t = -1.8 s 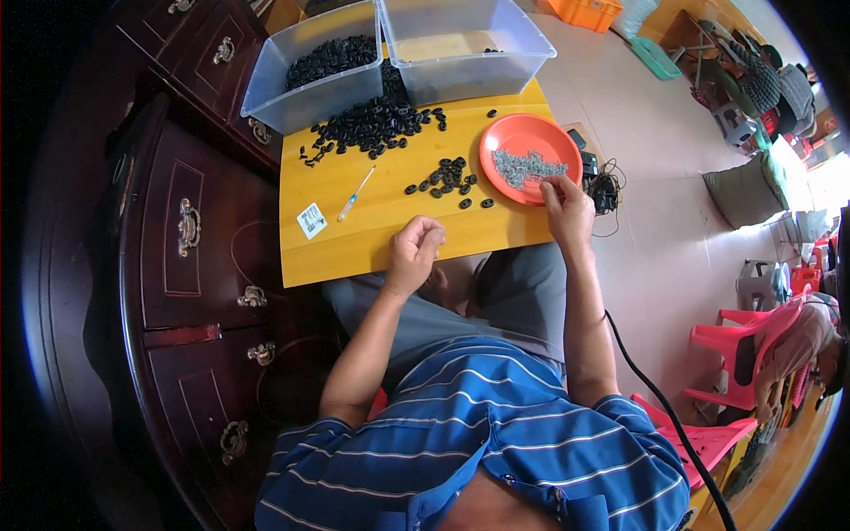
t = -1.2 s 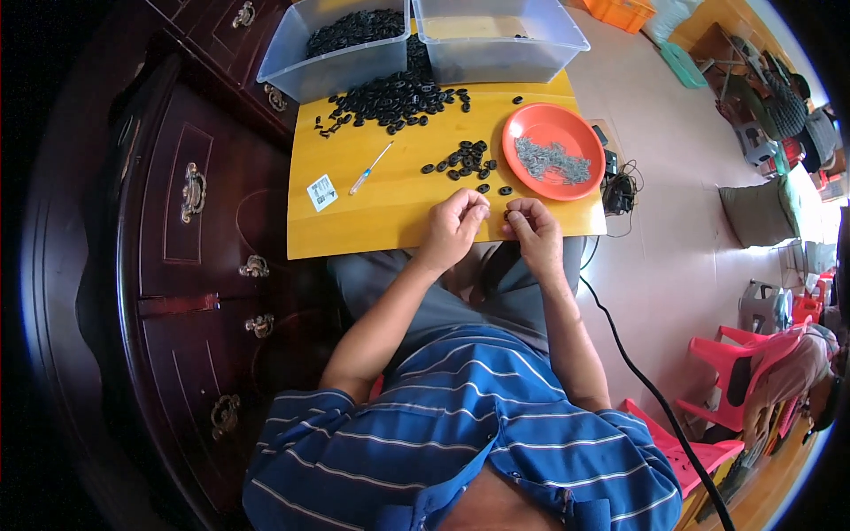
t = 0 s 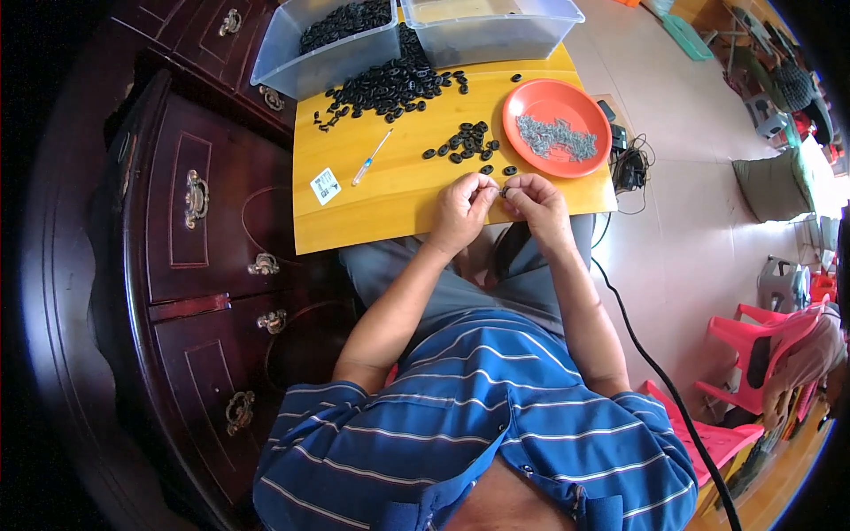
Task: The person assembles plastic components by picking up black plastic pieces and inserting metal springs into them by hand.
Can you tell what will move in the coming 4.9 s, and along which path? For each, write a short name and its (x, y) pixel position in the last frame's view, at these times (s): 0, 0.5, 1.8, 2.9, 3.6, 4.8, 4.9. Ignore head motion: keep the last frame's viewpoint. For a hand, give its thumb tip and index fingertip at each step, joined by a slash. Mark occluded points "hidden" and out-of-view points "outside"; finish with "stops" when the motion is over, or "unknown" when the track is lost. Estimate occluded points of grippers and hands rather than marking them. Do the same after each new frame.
black oval plastic piece: (486, 170) (486, 170) hidden (485, 190) stops

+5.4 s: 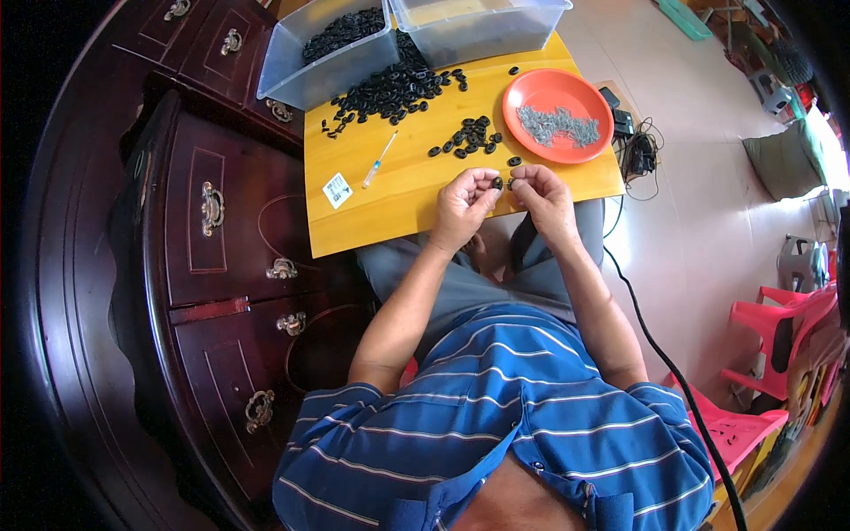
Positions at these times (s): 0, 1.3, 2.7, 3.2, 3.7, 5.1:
left hand: (497, 192)/(496, 177) (501, 197)/(499, 182) (506, 197)/(507, 172) (506, 195)/(504, 176) (503, 190)/(502, 179) (429, 175)/(434, 170)

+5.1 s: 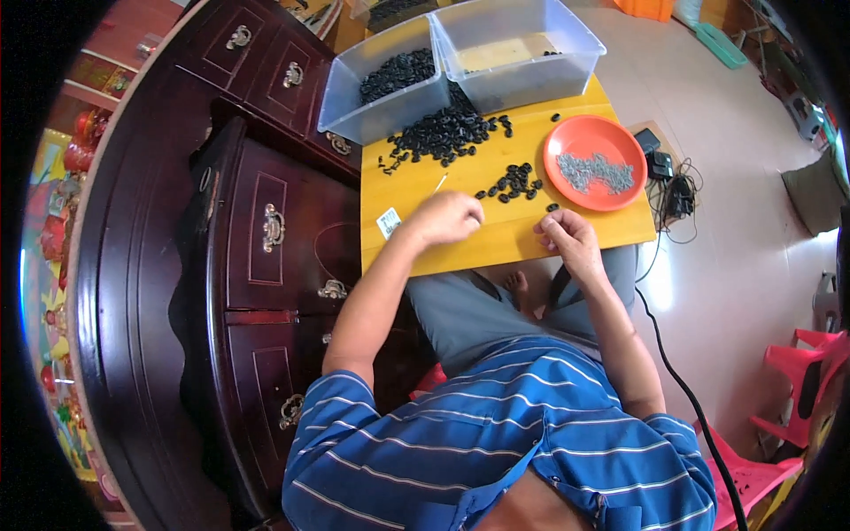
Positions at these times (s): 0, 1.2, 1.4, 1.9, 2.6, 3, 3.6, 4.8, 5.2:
black oval plastic piece: hidden hidden hidden (555, 217) hidden hidden (575, 224) (568, 229) (568, 230)
left hand: (473, 215)/(478, 211) (532, 186)/(528, 181) (528, 192)/(524, 189) (550, 218)/(549, 220) (597, 189)/(593, 188) (597, 181)/(595, 178) (561, 218)/(563, 215) (564, 225)/(567, 215) (564, 227)/(567, 217)
right hand: (546, 221)/(543, 229) (543, 223)/(540, 228) (543, 223)/(541, 227) (562, 220)/(560, 222) (589, 229)/(588, 228) (591, 227)/(590, 227) (579, 226)/(575, 218) (571, 234)/(569, 227) (569, 234)/(569, 228)

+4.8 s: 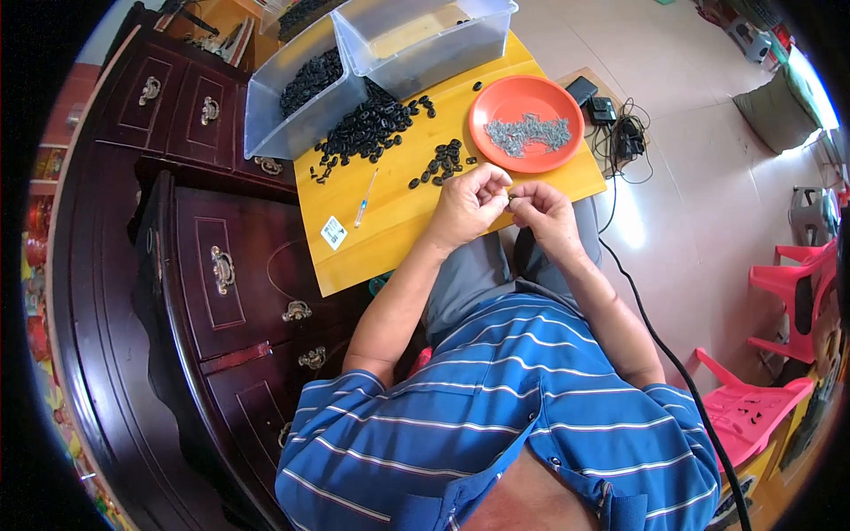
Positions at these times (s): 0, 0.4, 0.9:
black oval plastic piece: (510, 199) (510, 201) (533, 189)
left hand: (504, 197)/(505, 186) (505, 199)/(506, 188) (486, 187)/(484, 178)
right hand: (514, 204)/(511, 197) (513, 204)/(511, 198) (538, 189)/(536, 183)

